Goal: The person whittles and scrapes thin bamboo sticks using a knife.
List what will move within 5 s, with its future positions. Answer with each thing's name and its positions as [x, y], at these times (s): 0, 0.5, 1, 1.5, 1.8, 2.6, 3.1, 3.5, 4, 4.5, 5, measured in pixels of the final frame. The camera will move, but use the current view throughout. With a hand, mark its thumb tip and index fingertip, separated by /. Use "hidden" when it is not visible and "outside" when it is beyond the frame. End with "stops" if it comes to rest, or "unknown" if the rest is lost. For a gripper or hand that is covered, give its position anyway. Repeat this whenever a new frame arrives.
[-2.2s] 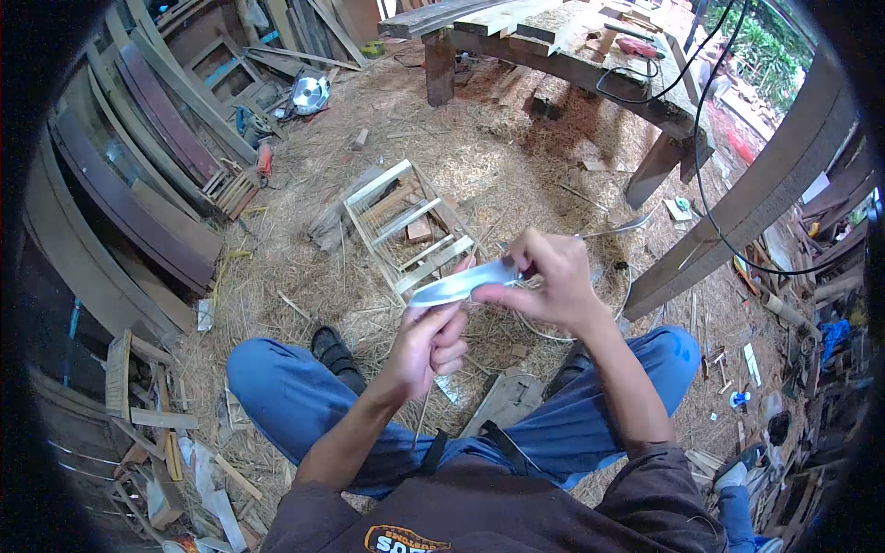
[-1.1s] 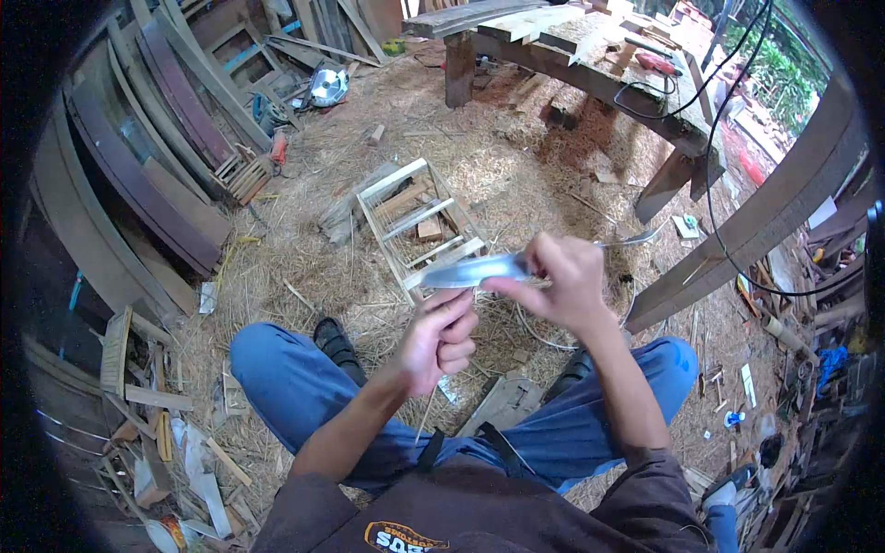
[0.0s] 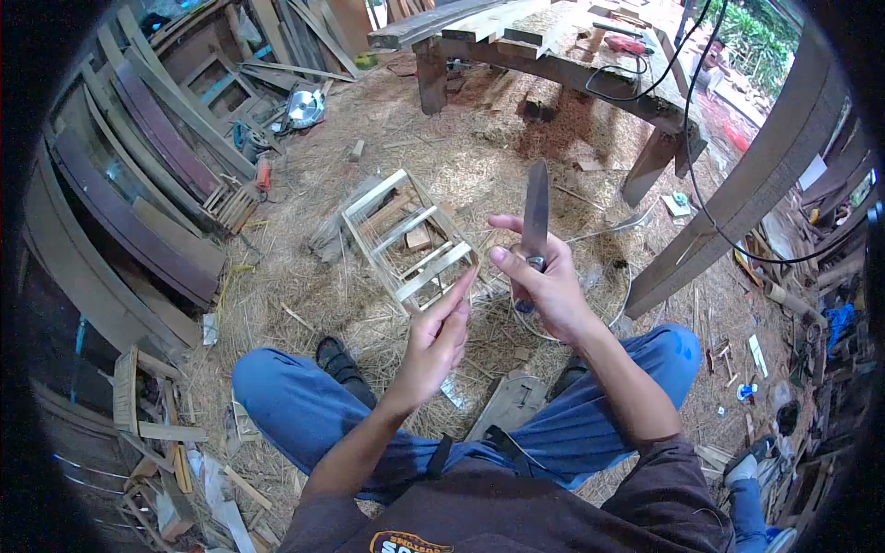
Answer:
steel knife with dark handle: [535, 228] [539, 226] [509, 263] [502, 240] [503, 238] [490, 265] [469, 256] [446, 244] [421, 297] [447, 296] [456, 277]
thin bamboo stick: [454, 336] [455, 336] [450, 347] [436, 345] [471, 297] [385, 190] [371, 185] [451, 175] [451, 170] [452, 172] [462, 173]
left hand: [466, 307]/[469, 269] [467, 311]/[471, 274] [466, 314]/[468, 282] [445, 289]/[459, 273] [473, 306]/[475, 304] [449, 292]/[448, 275] [435, 286]/[446, 284] [427, 285]/[442, 287] [437, 297]/[446, 285] [447, 305]/[454, 292] [446, 290]/[460, 301]
right hand: [494, 254]/[489, 235] [492, 254]/[496, 244] [487, 260]/[490, 249] [472, 266]/[478, 259] [476, 266]/[482, 266] [460, 290]/[458, 294] [462, 293]/[465, 276] [466, 280]/[462, 258] [452, 311]/[452, 287] [475, 299]/[476, 266] [487, 277]/[493, 252]

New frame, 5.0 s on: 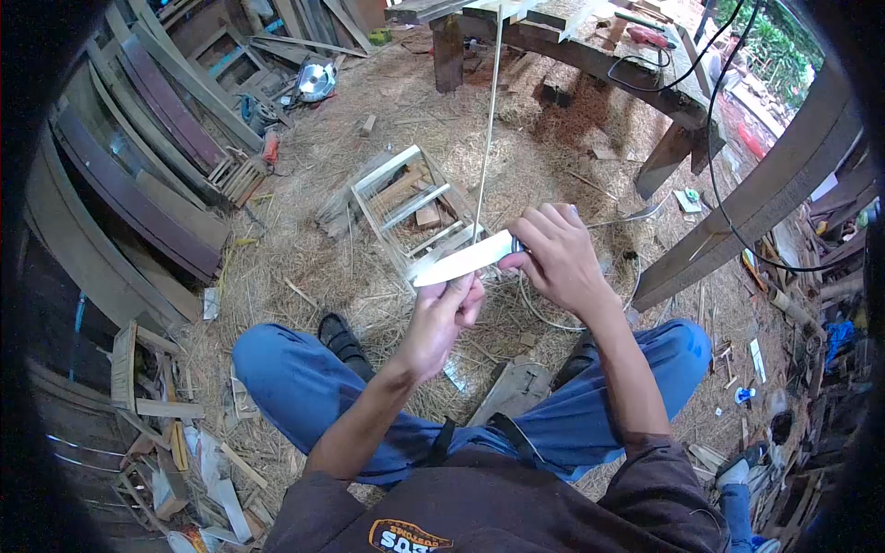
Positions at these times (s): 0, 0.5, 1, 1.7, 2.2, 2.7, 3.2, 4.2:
steel knife with dark handle: [476, 257] [514, 195] [479, 236] [469, 250] [507, 201] [511, 189] [474, 220] [478, 227]
thin bamboo stick: [488, 149] [505, 188] [472, 257] [463, 271] [474, 275] [486, 285] [466, 289] [451, 312]
left hand: [465, 271]/[478, 282] [475, 294]/[486, 298] [464, 268]/[485, 281] [451, 265]/[465, 291] [458, 280]/[467, 310] [480, 299]/[479, 323] [458, 271]/[467, 288] [447, 270]/[463, 265]
right hand: [508, 259]/[515, 234] [538, 213]/[558, 197] [506, 248]/[520, 226] [491, 263]/[506, 240] [528, 213]/[548, 201] [532, 206]/[551, 206] [499, 240]/[520, 234] [493, 244]/[516, 235]

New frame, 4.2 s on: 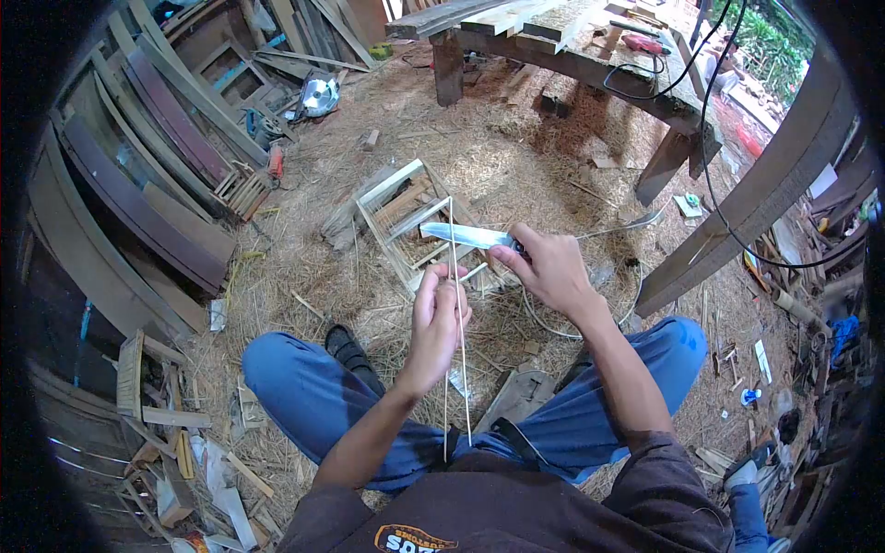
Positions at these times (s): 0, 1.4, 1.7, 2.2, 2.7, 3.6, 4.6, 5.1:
steel knife with dark handle: [478, 236] [529, 238] [469, 277] [453, 283] [474, 273] [460, 293] [468, 297] [526, 243]
thin bamboo stick: [454, 318] [424, 330] [434, 296] [456, 306] [466, 293] [452, 310] [462, 294] [439, 306]
left hand: [450, 278]/[465, 273] [426, 293]/[442, 298] [436, 285]/[452, 291] [468, 292]/[474, 300] [465, 285]/[479, 294] [462, 304]/[469, 308] [464, 303]/[475, 303] [435, 283]/[448, 294]
right hand: [493, 253]/[515, 244] [542, 257]/[570, 252] [485, 294]/[509, 275] [476, 298]/[499, 280] [492, 283]/[513, 262] [478, 305]/[505, 282] [486, 309]/[507, 285] [543, 261]/[569, 252]

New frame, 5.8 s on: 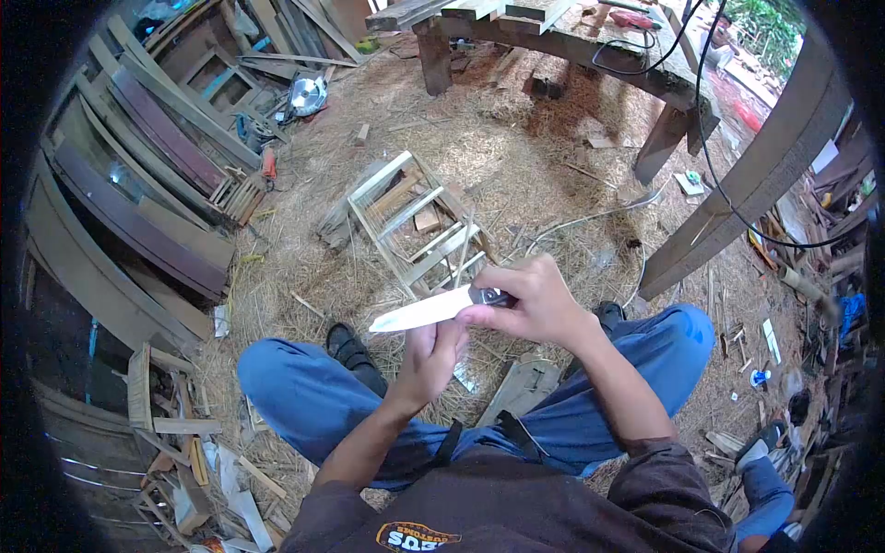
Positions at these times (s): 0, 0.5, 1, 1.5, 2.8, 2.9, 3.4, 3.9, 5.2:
steel knife with dark handle: [440, 307] [537, 167] [466, 255] [480, 253] [521, 211] [515, 210] [488, 212] [440, 296] [442, 290]
thin bamboo stick: [456, 283] [470, 312] [428, 288] [416, 276] [437, 278] [448, 284] [432, 279] [456, 271] [461, 265]
left hand: [455, 306]/[467, 311] [466, 321]/[473, 340] [430, 289]/[445, 302] [417, 283]/[434, 284] [440, 295]/[444, 300] [443, 297]/[453, 307] [423, 285]/[439, 310] [448, 307]/[456, 308] [453, 298]/[463, 292]
right hand: [465, 322]/[485, 296] [544, 192]/[561, 194] [487, 270]/[518, 251] [505, 268]/[531, 247] [534, 227]/[568, 225] [532, 227]/[563, 220] [501, 233]/[536, 228] [463, 307]/[486, 281] [461, 301]/[486, 277]

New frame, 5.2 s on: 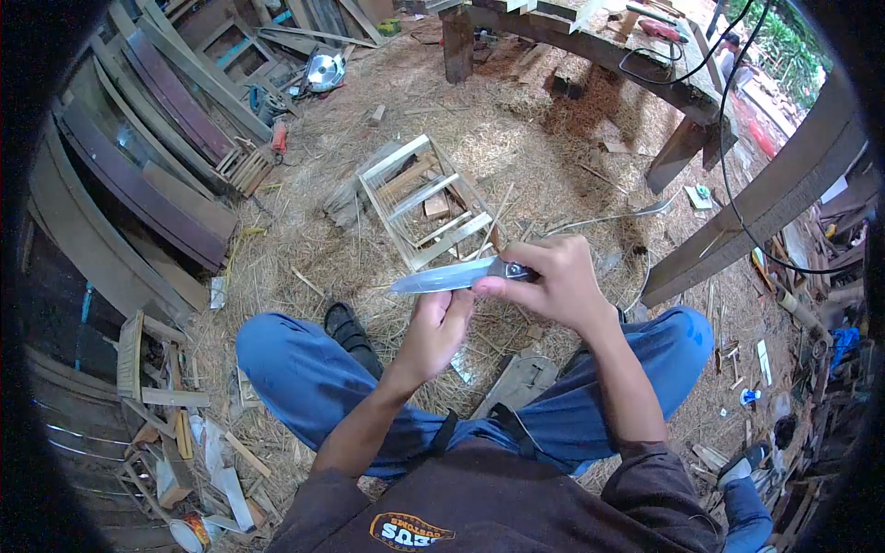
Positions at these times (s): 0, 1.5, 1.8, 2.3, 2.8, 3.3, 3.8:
steel knife with dark handle: [462, 276] [473, 281] [615, 152] [448, 285] [500, 213] [534, 197] [522, 197]
thin bamboo stick: [481, 253] [487, 250] [486, 284] [485, 252] [479, 263] [467, 270] [466, 260]
left hand: [471, 285]/[480, 281] [466, 293]/[476, 282] [481, 298]/[487, 301] [459, 295]/[465, 282] [476, 281]/[483, 288] [464, 283]/[470, 282] [459, 273]/[472, 270]
right hand: [482, 289]/[507, 266] [491, 295]/[520, 269] [609, 178]/[620, 189] [470, 301]/[499, 278] [513, 228]/[546, 225] [544, 217]/[573, 228] [531, 219]/[555, 228]

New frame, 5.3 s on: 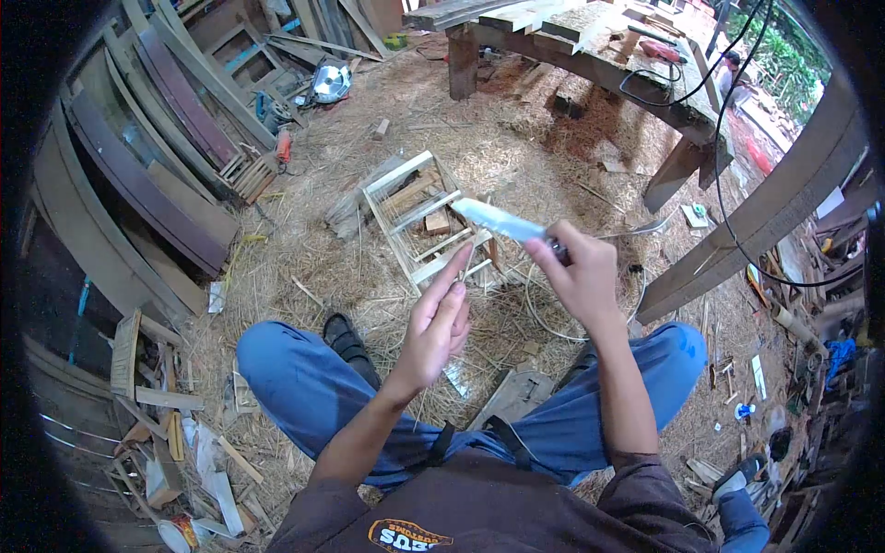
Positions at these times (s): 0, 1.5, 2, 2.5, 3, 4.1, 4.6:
steel knife with dark handle: [509, 225] [471, 295] [521, 254] [536, 237] [487, 298] [514, 226] [524, 257]
thin bamboo stick: [463, 276] [486, 278] [486, 291] [477, 286] [498, 277] [489, 288] [488, 291]
left hand: [461, 288]/[464, 249] [474, 303]/[484, 266] [476, 301]/[493, 275] [476, 297]/[483, 259] [485, 311]/[497, 279] [481, 301]/[500, 284] [484, 304]/[500, 287]
right hand: [525, 245]/[549, 246] [487, 315]/[519, 294] [536, 269]/[571, 262] [548, 258]/[578, 253] [504, 313]/[528, 286] [528, 244]/[554, 240] [499, 264]/[496, 263]

